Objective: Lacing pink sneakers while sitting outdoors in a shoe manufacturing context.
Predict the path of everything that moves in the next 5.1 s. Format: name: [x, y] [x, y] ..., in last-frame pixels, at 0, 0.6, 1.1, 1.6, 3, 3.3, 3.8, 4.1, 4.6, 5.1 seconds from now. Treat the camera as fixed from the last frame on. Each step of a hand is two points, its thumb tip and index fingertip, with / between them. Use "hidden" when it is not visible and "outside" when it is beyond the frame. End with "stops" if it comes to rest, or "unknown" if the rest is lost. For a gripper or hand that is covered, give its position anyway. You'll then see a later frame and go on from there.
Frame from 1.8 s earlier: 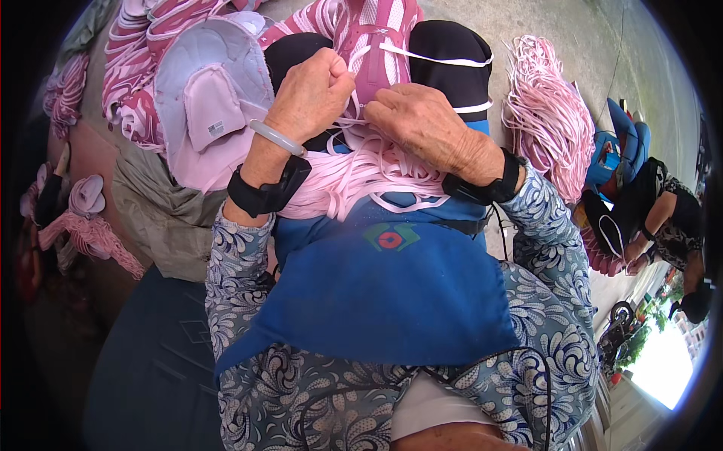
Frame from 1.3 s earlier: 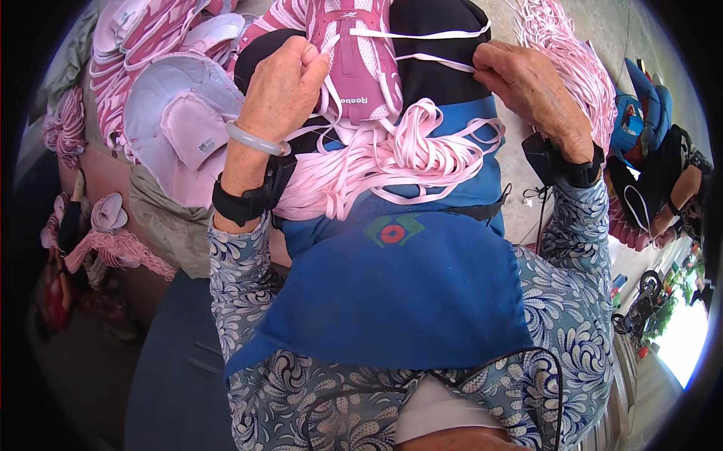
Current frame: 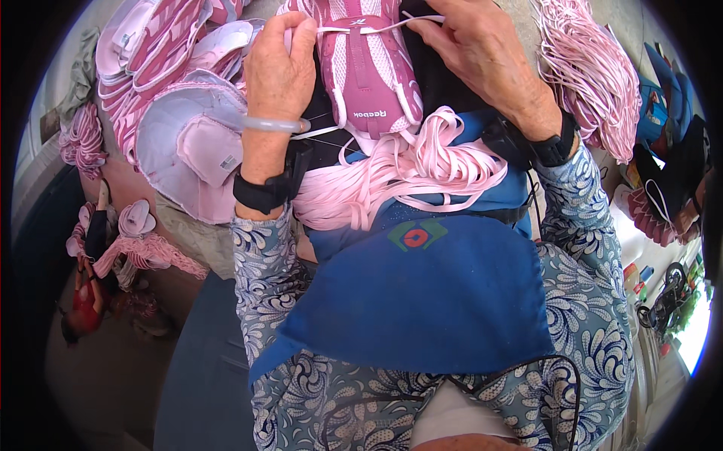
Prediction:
pink Reebok sneaker upper: [364, 54] [365, 50] [362, 55] [363, 53] [375, 46] [372, 46] [381, 45] [381, 43] [384, 39] [388, 27]
pink shoelace: [359, 30] [364, 28] [360, 30] [358, 29] [369, 21] [364, 22] [378, 21] [377, 19] [380, 13] [388, 15]
left hand: [307, 21]/[299, 21] [327, 32]/[317, 21] [321, 24]/[321, 40] [294, 23]/[297, 39] [322, 24]/[321, 32] [327, 22]/[322, 33] [345, 13]/[333, 19] [346, 11]/[352, 24] [351, 14]/[352, 26] [355, 12]/[348, 13]
right hand: [424, 17]/[422, 0] [441, 46]/[446, 37] [403, 37]/[411, 28] [439, 13]/[440, 11] [414, 20]/[421, 18] [402, 21]/[415, 21] [410, 11]/[422, 15] [411, 13]/[425, 16] [410, 7]/[422, 11] [425, 52]/[432, 25]

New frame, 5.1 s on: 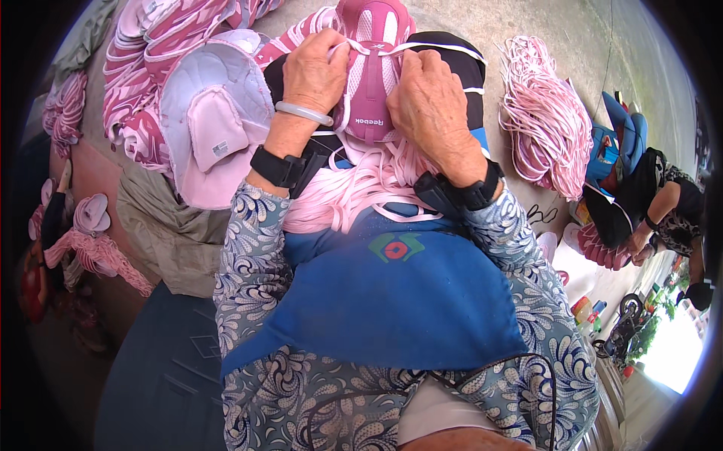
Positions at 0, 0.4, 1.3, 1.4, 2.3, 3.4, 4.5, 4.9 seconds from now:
pink Reebok sneaker upper: [373, 62] [377, 60] [378, 57] [380, 58] [376, 59] [374, 59] [353, 71] [353, 71]
pink shoelace: [375, 51] [384, 51] [391, 55] [391, 57] [375, 54] [371, 56] [395, 80] [455, 122]
left hand: [348, 44]/[342, 44] [378, 58]/[367, 40] [386, 62]/[374, 64] [386, 66]/[375, 66] [366, 68]/[362, 47] [353, 59]/[361, 47] [454, 180]/[455, 181] [433, 214]/[432, 224]
right hand: [399, 87]/[410, 64] [403, 74]/[410, 61] [416, 71]/[412, 61] [416, 77]/[409, 64] [398, 73]/[385, 57] [373, 67]/[386, 65] [448, 80]/[426, 108] [513, 211]/[492, 226]

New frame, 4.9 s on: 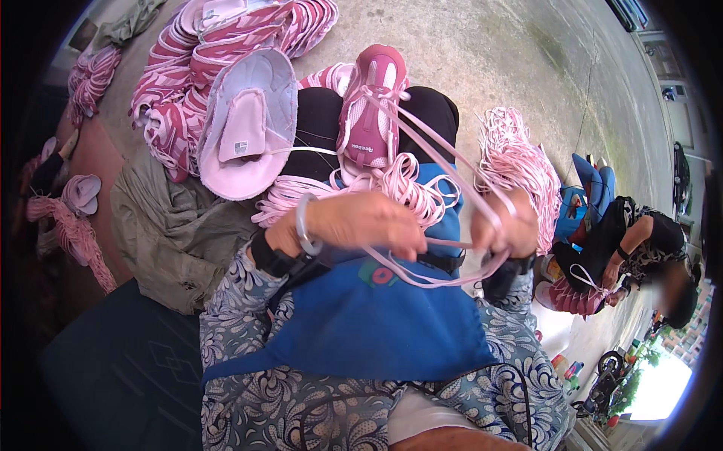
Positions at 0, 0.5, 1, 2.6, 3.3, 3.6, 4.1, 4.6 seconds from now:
pink shoelace: [435, 152] [362, 122] [363, 131] [368, 110] [357, 110] [357, 108] [367, 97] [368, 98]
left hand: [414, 230]/[411, 245] [368, 125]/[378, 146] [383, 172]/[372, 185] [352, 84]/[346, 85] [351, 112]/[353, 128] [340, 123]/[347, 144] [129, 167]/[143, 162] unknown
right hand: [480, 215]/[465, 231] [413, 144]/[410, 141] [381, 103]/[385, 97] [368, 130]/[358, 140] [315, 178]/[326, 175] [370, 146]/[360, 152] [440, 107]/[434, 108] [473, 109]/[476, 116]

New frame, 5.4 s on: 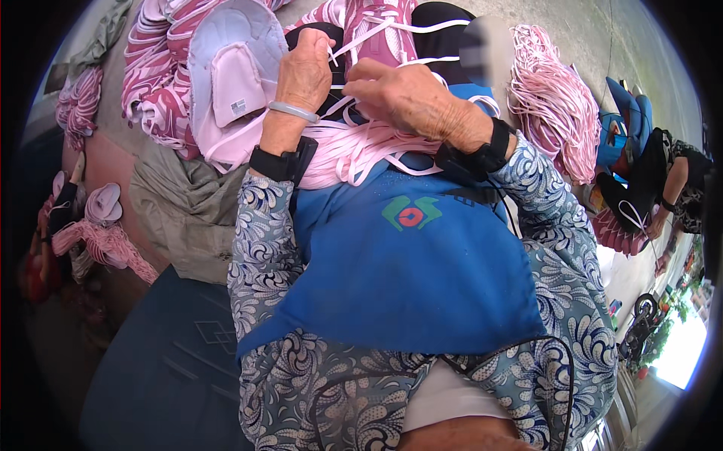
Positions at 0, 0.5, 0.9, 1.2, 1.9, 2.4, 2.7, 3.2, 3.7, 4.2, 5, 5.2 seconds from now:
pink Reebok sneaker upper: [378, 32] [378, 32] [378, 32] [378, 32] [378, 32] [383, 35] [382, 37] [387, 38] [388, 39] [387, 43] [407, 38] [407, 38]
pink shoelace: [373, 30] [377, 30] [382, 32] [382, 30] [382, 37] [381, 36] [378, 38] [385, 40] [385, 41] [384, 43] [411, 34] [412, 35]
left hand: [327, 35]/[324, 35] [334, 47]/[324, 59] [324, 25]/[315, 30] [326, 49]/[331, 68] [335, 57]/[334, 59] [340, 39]/[337, 41] [339, 33]/[341, 41] [347, 30]/[348, 36] [346, 34]/[350, 37] [358, 36]/[358, 42] [383, 29]/[378, 32] [385, 22]/[380, 21]
right hand: [366, 100]/[360, 91] [390, 83]/[390, 74] [423, 43]/[422, 36] [465, 29]/[459, 21] [430, 54]/[431, 52] [421, 38]/[423, 37] [419, 35]/[420, 34] [422, 38]/[424, 40] [422, 41]/[425, 41] [419, 43]/[424, 44] [442, 60]/[450, 47] [448, 56]/[453, 42]

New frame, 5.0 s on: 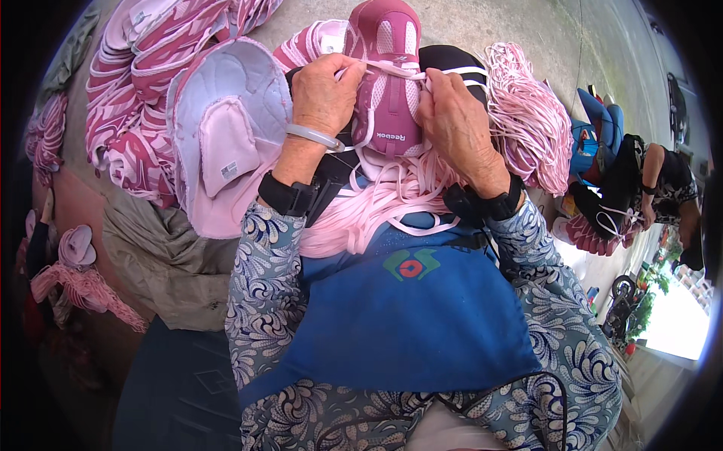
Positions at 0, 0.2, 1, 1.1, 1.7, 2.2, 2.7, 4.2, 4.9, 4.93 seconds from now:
pink Reebok sneaker upper: [390, 79] [391, 80] [394, 84] [397, 84] [384, 74] [376, 66] stops
pink shoelace: [393, 71] [394, 73] [400, 78] [403, 78] [389, 63] [369, 59] [361, 51] [399, 109] [381, 101] [385, 100]
left hand: [363, 66]/[356, 66] [367, 59]/[360, 55] [367, 72]/[362, 67] [371, 70]/[365, 66] [368, 64]/[357, 61] [364, 84]/[361, 65] [352, 73]/[353, 62] [384, 79]/[411, 97] [371, 127]/[361, 162] [380, 133]/[367, 164]
right hand: [424, 101]/[433, 86] [431, 97]/[436, 81] [435, 101]/[436, 87] [434, 100]/[435, 87] [420, 92]/[421, 78] [372, 89]/[377, 81] [362, 75]/[370, 70] [403, 228]/[394, 219] [400, 60]/[405, 65] [405, 59]/[411, 63]

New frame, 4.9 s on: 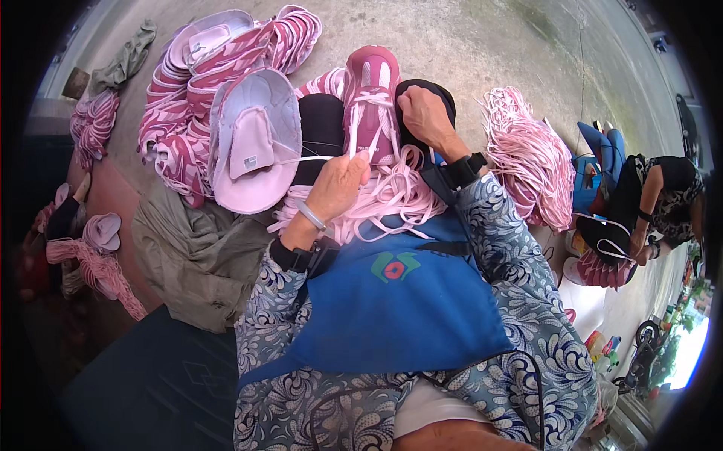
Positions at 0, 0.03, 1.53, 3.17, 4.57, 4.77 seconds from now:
pink shoelace: [371, 130] [373, 129] [376, 104] [357, 92] [378, 102] [380, 101]
left hand: [361, 148]/[357, 181] [367, 153]/[362, 183] [142, 194]/[148, 204] [327, 76]/[319, 85] [343, 80]/[342, 85] [353, 91]/[344, 97]
right hand: [393, 103]/[399, 108] [397, 102]/[404, 106] [460, 113]/[453, 108] [404, 117]/[400, 107] [444, 125]/[430, 109] [465, 144]/[453, 130]

